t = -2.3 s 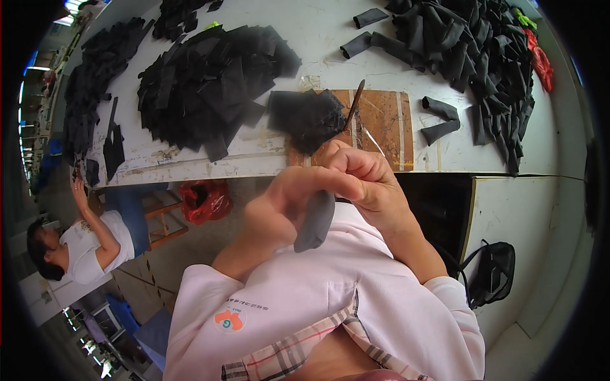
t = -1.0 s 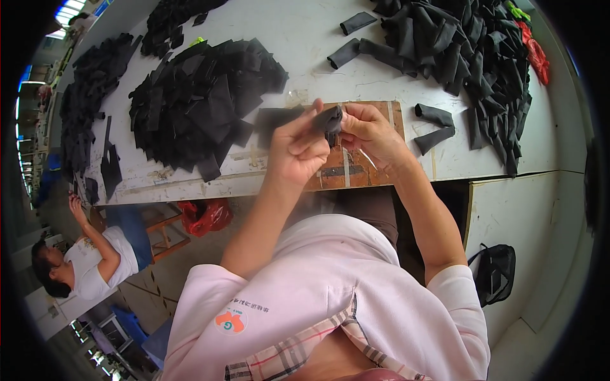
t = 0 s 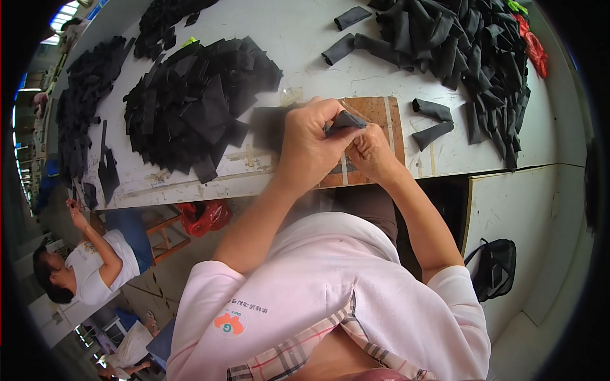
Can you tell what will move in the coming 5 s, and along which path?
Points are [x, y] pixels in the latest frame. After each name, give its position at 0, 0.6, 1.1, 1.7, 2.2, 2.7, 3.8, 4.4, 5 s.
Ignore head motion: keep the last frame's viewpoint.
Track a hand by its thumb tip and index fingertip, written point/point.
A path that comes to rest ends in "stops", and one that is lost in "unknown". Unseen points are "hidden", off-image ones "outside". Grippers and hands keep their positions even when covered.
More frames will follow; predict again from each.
black fabric sleeve: [347, 122] [334, 121] [321, 121] hidden hidden hidden hidden hidden hidden
black fabric sleeve: hidden hidden hidden [295, 116] [288, 118] [289, 132] [293, 138] [289, 159] [291, 159]
left hand: [354, 135]/[352, 127] [315, 116]/[324, 103] [294, 110]/[301, 109] [277, 120]/[272, 121] [268, 115]/[269, 118] [246, 134]/[257, 129] [279, 158]/[281, 153] [284, 160]/[282, 157] [282, 160]/[278, 143]
right hand: [336, 140]/[344, 141] [334, 135]/[347, 131] [328, 143]/[343, 145] [327, 157]/[325, 171] [292, 133]/[297, 136] [283, 135]/[275, 140] [302, 127]/[284, 148] [293, 169]/[305, 157] [302, 161]/[302, 166]

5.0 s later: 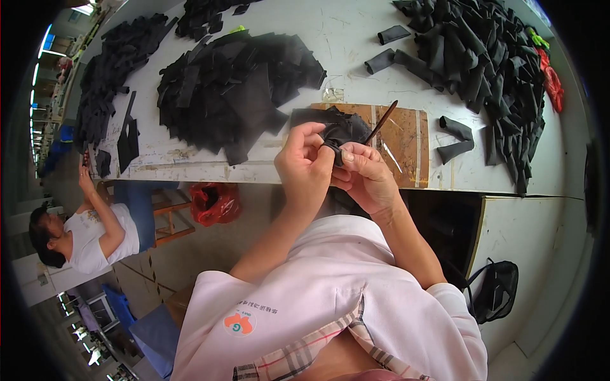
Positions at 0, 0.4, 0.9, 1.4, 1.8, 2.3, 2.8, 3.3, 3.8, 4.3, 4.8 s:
black fabric sleeve: [335, 150] [355, 187] [370, 142] [373, 126] [383, 128] [367, 106] [368, 117] [366, 121] hidden hidden hidden
left hand: [324, 151]/[323, 134] [346, 187]/[362, 156] [361, 134]/[364, 125] [365, 116]/[369, 108] [379, 116]/[383, 108] [346, 90]/[351, 84] [358, 98]/[358, 95] [357, 101]/[352, 102] [335, 141]/[327, 138] [338, 142]/[335, 139] [308, 155]/[314, 144]
right hand: [346, 152]/[344, 158] [369, 162]/[363, 166] [379, 132]/[384, 138] [381, 114]/[380, 131] [372, 147]/[384, 113] [376, 130]/[385, 121] [371, 138]/[390, 137] [361, 145]/[382, 142] [393, 132]/[382, 149] [338, 153]/[332, 154] [349, 131]/[335, 142]

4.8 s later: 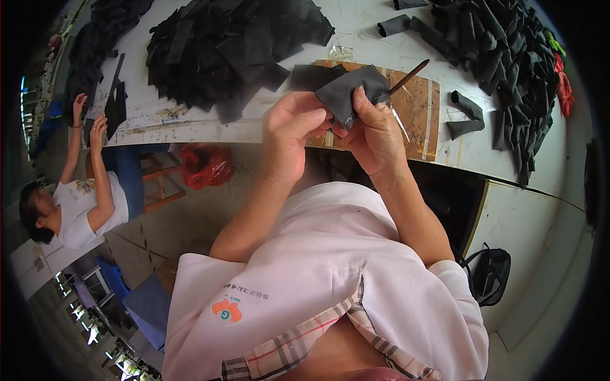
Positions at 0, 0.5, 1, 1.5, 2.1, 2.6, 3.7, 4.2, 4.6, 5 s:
black fabric sleeve: [351, 93] [354, 92] [356, 107] [355, 113] [360, 82] [352, 120] [347, 107] [362, 140] [364, 107] [384, 133]
left hand: [315, 109]/[321, 98] [328, 106]/[333, 99] [344, 113]/[344, 108] [343, 107]/[344, 104] [334, 96]/[335, 86] [337, 110]/[334, 100] [339, 112]/[343, 95] [358, 141]/[377, 102] [361, 106]/[362, 97] [376, 129]/[386, 104]
right hand: [363, 86]/[345, 98] [362, 86]/[348, 96] [341, 130]/[365, 102] [361, 120]/[365, 116] [368, 112]/[369, 116] [360, 119]/[360, 115] [358, 108]/[357, 115] [384, 110]/[377, 120] [375, 105]/[383, 109] [402, 109]/[393, 119]

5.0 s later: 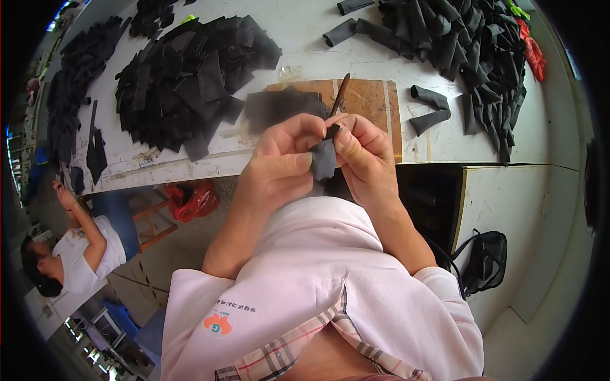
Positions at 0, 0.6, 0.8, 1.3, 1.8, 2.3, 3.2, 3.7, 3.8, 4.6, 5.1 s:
black fabric sleeve: [324, 156] [338, 85] [338, 89] [336, 96] [331, 91] [331, 88] [341, 98] [339, 95] [342, 92] [347, 97] [335, 100]
left hand: [310, 156]/[319, 128] [317, 77]/[333, 67] [325, 93]/[336, 68] [315, 86]/[315, 64] [312, 80]/[326, 69] [304, 79]/[318, 69] [333, 95]/[331, 87] [327, 87]/[328, 89] [327, 79]/[330, 82] [343, 99]/[347, 90] [338, 100]/[345, 92]
right hand: [340, 127]/[334, 138] [355, 66]/[344, 86] [352, 71]/[349, 84] [355, 75]/[361, 89] [349, 73]/[345, 96] [342, 66]/[342, 90] [337, 114]/[342, 84] [335, 108]/[349, 109] [339, 105]/[350, 102] [334, 111]/[331, 99] [337, 111]/[338, 108]

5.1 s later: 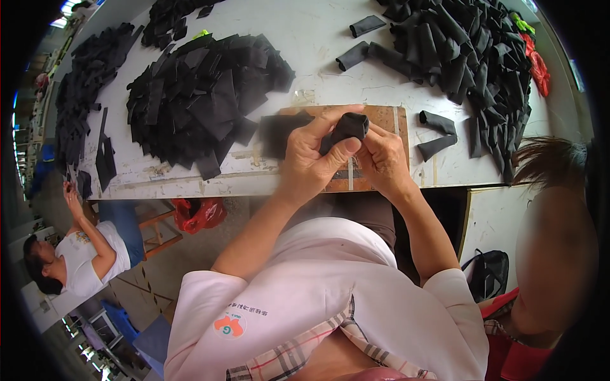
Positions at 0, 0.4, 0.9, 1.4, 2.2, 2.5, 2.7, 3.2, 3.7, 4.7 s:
black fabric sleeve: [349, 129] [360, 128] [365, 127] [350, 123] [381, 97] [390, 89] [396, 84] stops
black fabric sleeve: hidden hidden hidden hidden hidden [271, 104] [293, 122] [323, 177] [333, 203] [325, 171]
left hand: [354, 134]/[361, 125] [374, 132]/[368, 128] [356, 118]/[365, 113] [325, 112]/[334, 110] [270, 120]/[265, 119] [251, 120]/[248, 122] [275, 154]/[274, 153] [292, 142]/[308, 140] [313, 180]/[319, 178] [320, 177]/[321, 154]
right hand: [351, 140]/[352, 137] [354, 143]/[355, 140] [349, 139]/[357, 132] [354, 137]/[369, 143] [338, 161]/[334, 179] [316, 168]/[319, 181] [309, 157]/[305, 154] [317, 172]/[322, 178] [320, 200]/[335, 194] [335, 169]/[334, 171]

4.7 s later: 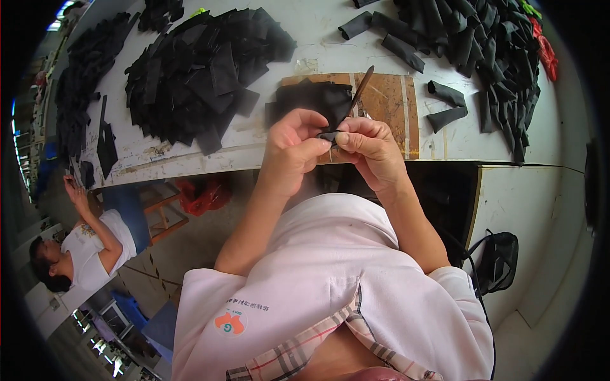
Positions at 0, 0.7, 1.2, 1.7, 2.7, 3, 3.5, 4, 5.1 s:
black fabric sleeve: [330, 137] [344, 137] [358, 98] [355, 87] [359, 83] [375, 74] [371, 87] [348, 90] [475, 88]
left hand: [325, 143]/[325, 119] [347, 143]/[345, 120] [349, 85]/[348, 72] [329, 75]/[339, 67] [343, 89]/[338, 85] [380, 86]/[375, 76] [383, 94]/[377, 87] [315, 71]/[331, 69] [326, 134]/[331, 123]
right hand: [340, 135]/[340, 137] [363, 127]/[361, 135] [373, 76]/[375, 88] [368, 72]/[366, 95] [356, 102]/[366, 98] [363, 100]/[370, 101] [354, 111]/[360, 114] [346, 111]/[353, 111] [337, 147]/[337, 137]

